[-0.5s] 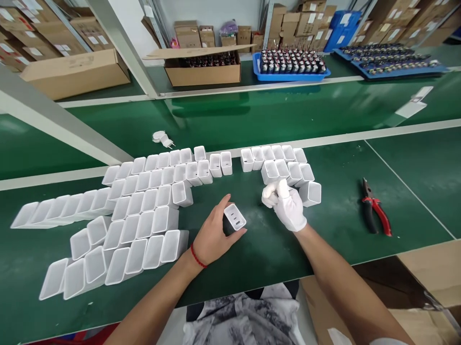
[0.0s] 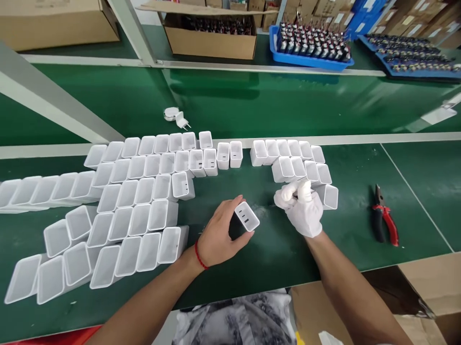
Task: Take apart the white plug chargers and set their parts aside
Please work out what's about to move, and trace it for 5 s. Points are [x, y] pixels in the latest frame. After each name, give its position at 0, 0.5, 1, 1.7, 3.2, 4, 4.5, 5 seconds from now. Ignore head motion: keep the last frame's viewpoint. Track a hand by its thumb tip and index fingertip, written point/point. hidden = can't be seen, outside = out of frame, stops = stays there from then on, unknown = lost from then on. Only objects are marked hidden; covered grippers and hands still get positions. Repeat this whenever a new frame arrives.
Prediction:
metal tweezers: hidden hidden hidden [272, 170] hidden [274, 262] [272, 266] [268, 264]
white charger shell: [246, 218] [242, 221] [248, 225] [234, 218] [243, 223] stops
charger circuit board with plug cap: [176, 117] [176, 117] [174, 115] [216, 180] [255, 234] [251, 231] stops
left hand: [258, 232]/[255, 199] [261, 236]/[252, 204] [265, 241]/[257, 204] [251, 231]/[246, 200] [253, 243]/[258, 214] [251, 245]/[261, 214] stops

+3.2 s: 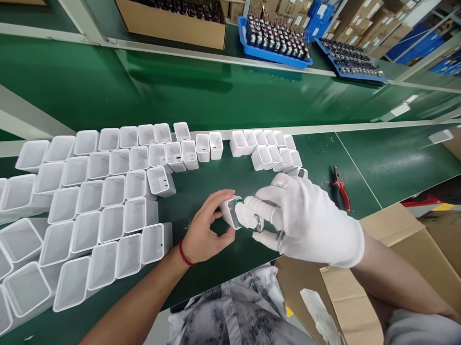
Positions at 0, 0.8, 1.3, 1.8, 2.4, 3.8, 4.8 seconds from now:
metal tweezers: hidden [264, 240] [263, 243] [259, 242] [297, 241] [277, 247] [266, 252]
charger circuit board with plug cap: [246, 215] [242, 213] [241, 213] [241, 214] [240, 206] [238, 216] [237, 217]
right hand: [269, 225]/[268, 213] [265, 217]/[266, 212] [267, 217]/[264, 213] [267, 215]/[265, 216] [272, 225]/[266, 199] [272, 224]/[259, 218] [264, 223]/[251, 211]

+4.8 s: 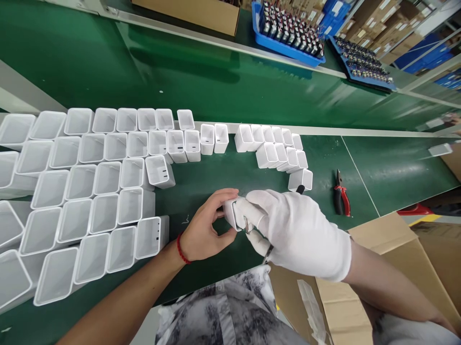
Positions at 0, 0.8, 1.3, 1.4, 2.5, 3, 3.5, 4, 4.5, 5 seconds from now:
metal tweezers: [269, 254] hidden hidden hidden hidden [250, 195] [254, 197] [223, 210] [225, 207] [293, 209]
white charger shell: [233, 214] [236, 202] [231, 201] [232, 202] [231, 209] stops
charger circuit board with plug cap: [241, 216] [233, 193] [229, 193] [230, 195] [224, 197] stops
left hand: [246, 231]/[249, 203] [242, 211]/[245, 187] [242, 206]/[244, 195] [242, 210]/[245, 194] [239, 201]/[241, 191] [239, 202]/[241, 193] [237, 202]/[241, 192] [240, 201]/[241, 191] [239, 203]/[241, 196] [238, 201]/[243, 198]
right hand: [268, 223]/[255, 209] [252, 208]/[243, 193] [247, 205]/[240, 190] [247, 209]/[241, 194] [250, 203]/[251, 191] [242, 203]/[244, 199] [253, 197]/[252, 191] [305, 197]/[273, 235] [282, 203]/[273, 230] [266, 209]/[261, 205]

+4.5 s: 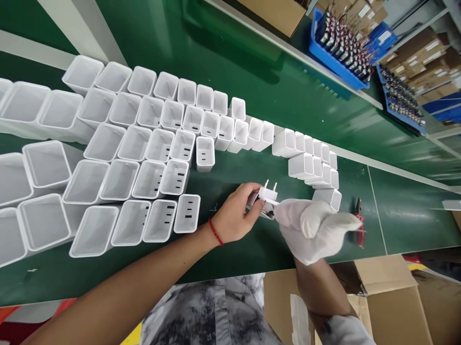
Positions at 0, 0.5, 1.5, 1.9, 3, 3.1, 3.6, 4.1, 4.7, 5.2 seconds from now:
metal tweezers: [276, 204] [363, 227] [343, 166] [295, 82] [318, 88] [325, 101] [300, 165] [295, 166] [287, 169] [298, 164]
white charger shell: [265, 207] [268, 207] [295, 175] [287, 82] [308, 94] [321, 88] [460, 115] stops
charger circuit board with plug cap: [267, 196] [268, 195] [310, 146] [291, 58] [324, 74] [338, 64] outside stops
white charger shell: [205, 153] [205, 153] [205, 153] [205, 153] [205, 153] [205, 153] [205, 153] [194, 142] [262, 188] [250, 184]
left hand: [274, 202]/[276, 195] [275, 200]/[278, 198] [271, 197]/[274, 189] [272, 199]/[275, 191] [272, 203]/[275, 193] [271, 203]/[275, 192] [268, 205]/[277, 198] [249, 189]/[248, 166] [269, 196]/[294, 188] [272, 201]/[274, 176]
right hand: [379, 221]/[323, 241] [330, 219]/[313, 212] [334, 164]/[326, 153] [308, 87]/[321, 57] [328, 99]/[339, 83] [337, 102]/[329, 100] [314, 163]/[293, 160] [307, 166]/[286, 169] [288, 177]/[281, 166] [305, 168]/[290, 175]

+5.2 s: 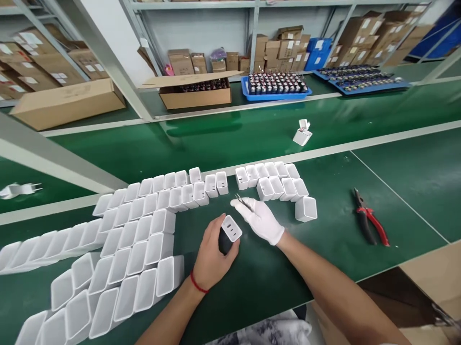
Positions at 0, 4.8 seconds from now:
left hand: [246, 241]/[238, 218] [257, 240]/[247, 224]
right hand: [247, 205]/[245, 213] [243, 216]/[245, 222]

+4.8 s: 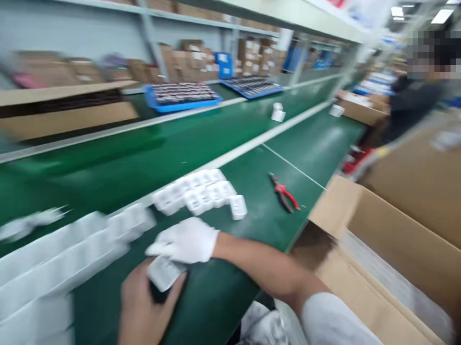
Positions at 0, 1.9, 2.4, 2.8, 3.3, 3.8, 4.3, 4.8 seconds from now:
metal tweezers: hidden hidden hidden [196, 276] [191, 295] [188, 315] hidden hidden
white charger shell: [164, 272] hidden [165, 292] [171, 290] [169, 292] [170, 296] [158, 295] [146, 291]
charger circuit board with plug cap: [30, 223] hidden hidden [144, 312] [140, 307] [146, 303] [136, 294] [118, 295]

